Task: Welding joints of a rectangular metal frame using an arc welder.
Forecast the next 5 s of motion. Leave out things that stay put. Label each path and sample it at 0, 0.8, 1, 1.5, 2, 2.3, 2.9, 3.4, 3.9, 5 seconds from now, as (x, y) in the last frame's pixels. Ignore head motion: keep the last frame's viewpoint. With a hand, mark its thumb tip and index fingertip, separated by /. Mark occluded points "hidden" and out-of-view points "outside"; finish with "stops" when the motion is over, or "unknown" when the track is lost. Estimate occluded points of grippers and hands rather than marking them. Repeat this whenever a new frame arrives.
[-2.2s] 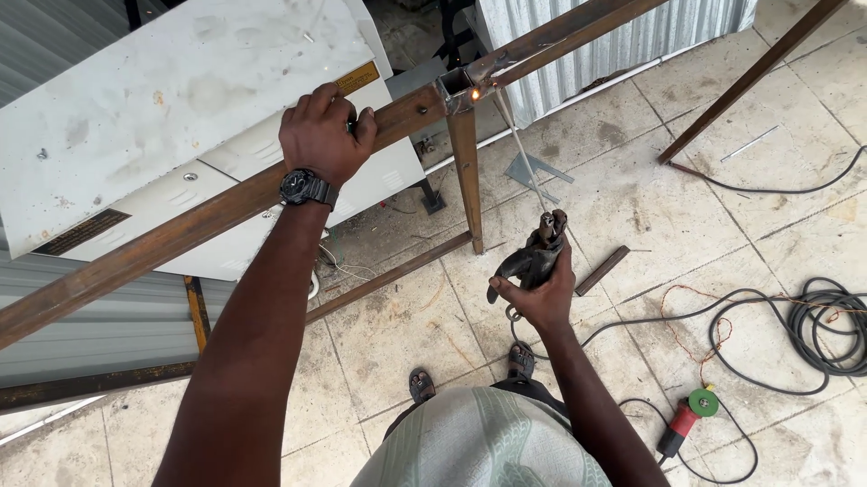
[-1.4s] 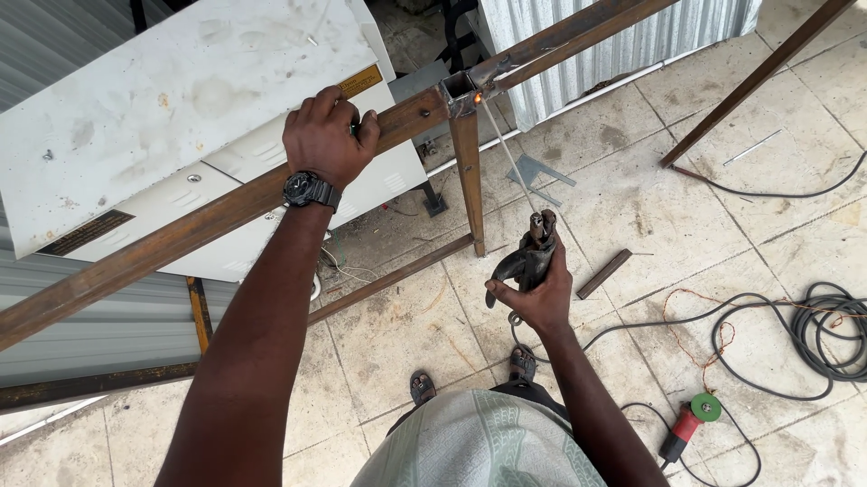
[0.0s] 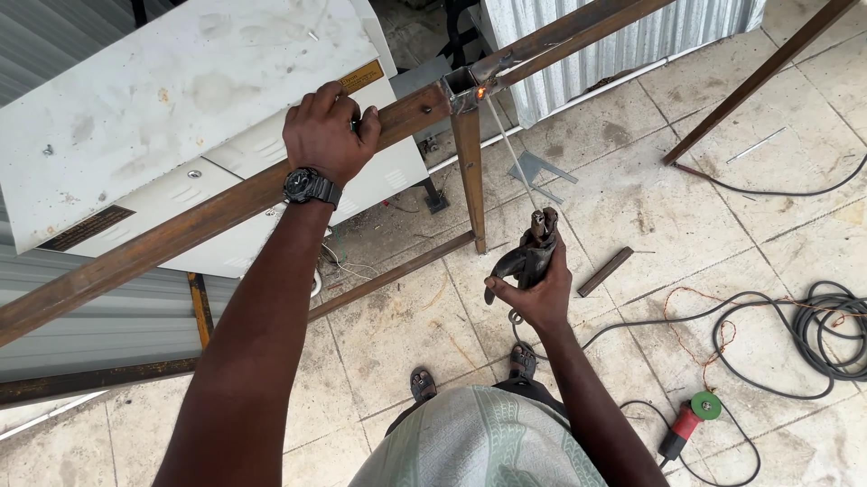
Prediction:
black electrode holder with welding rod: (535, 252) (534, 250) (536, 249) (535, 250) (533, 247) (544, 258) (532, 248) (532, 248) (559, 261) (657, 185)
left hand: (370, 110)/(352, 120) (372, 110)/(353, 119) (370, 111)/(352, 119) (368, 109)/(351, 117) (369, 110)/(351, 120) (368, 109)/(350, 119) (366, 112)/(348, 120) (368, 112)/(349, 121) (367, 115)/(351, 122) (539, 221)/(534, 197)
right hand: (489, 281)/(538, 225) (486, 278)/(536, 223) (489, 280)/(539, 225) (489, 277)/(539, 223) (485, 277)/(535, 221) (494, 280)/(543, 230) (486, 278)/(533, 224) (483, 278)/(533, 222) (514, 282)/(562, 239) (604, 230)/(653, 139)

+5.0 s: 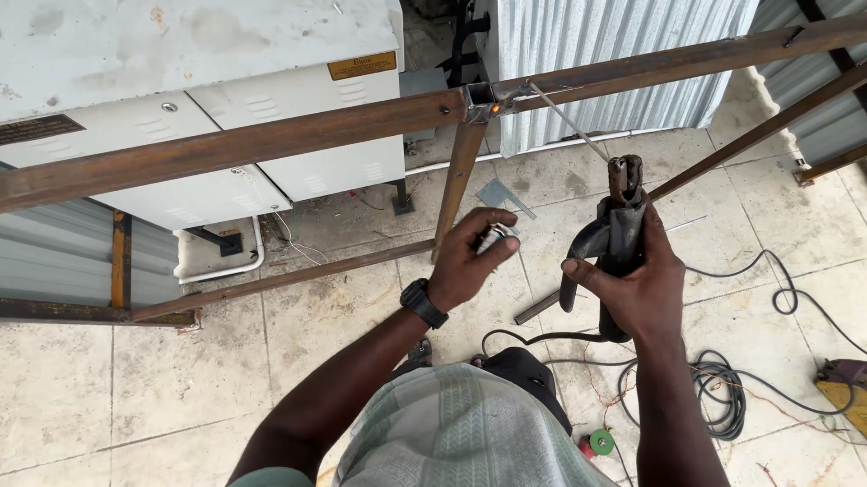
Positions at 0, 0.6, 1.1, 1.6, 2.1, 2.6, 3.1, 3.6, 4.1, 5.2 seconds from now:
black electrode holder with welding rod: (620, 237) (599, 215) (590, 217) (587, 215) (589, 213) (583, 210) (587, 210) (584, 212) (591, 210) (595, 229)
green tape measure: (496, 237) (570, 305) (567, 314) (566, 314) (563, 310) (559, 307) (559, 309) (561, 310) (562, 308) (564, 326)
left hand: (512, 242)/(511, 220) (570, 279)/(577, 272) (561, 272)/(574, 260) (559, 272)/(571, 262) (556, 269)/(569, 262) (552, 266)/(565, 257) (552, 268)/(565, 265) (553, 268)/(568, 258) (554, 268)/(567, 259) (563, 286)/(574, 273)
right hand: (566, 265)/(625, 197) (555, 254)/(617, 168) (549, 258)/(605, 170) (547, 256)/(602, 172) (546, 251)/(605, 168) (541, 249)/(598, 167) (546, 249)/(604, 167) (544, 252)/(601, 169) (547, 249)/(607, 165) (555, 271)/(612, 185)

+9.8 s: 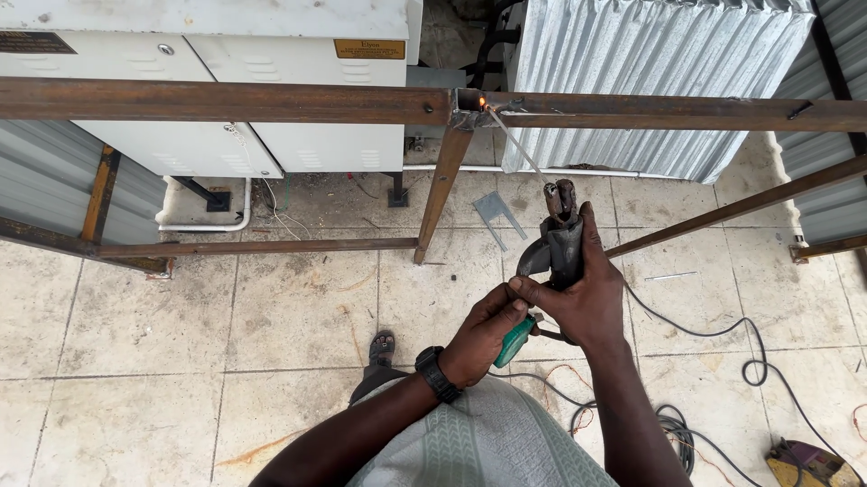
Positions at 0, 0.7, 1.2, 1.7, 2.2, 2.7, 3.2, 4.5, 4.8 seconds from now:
left hand: (521, 300)/(539, 291) (520, 298)/(538, 286) (519, 297)/(536, 284) (515, 295)/(534, 285) (517, 294)/(536, 287) (515, 294)/(535, 286) (514, 293)/(533, 290) (512, 287)/(534, 281) (509, 287)/(533, 281)

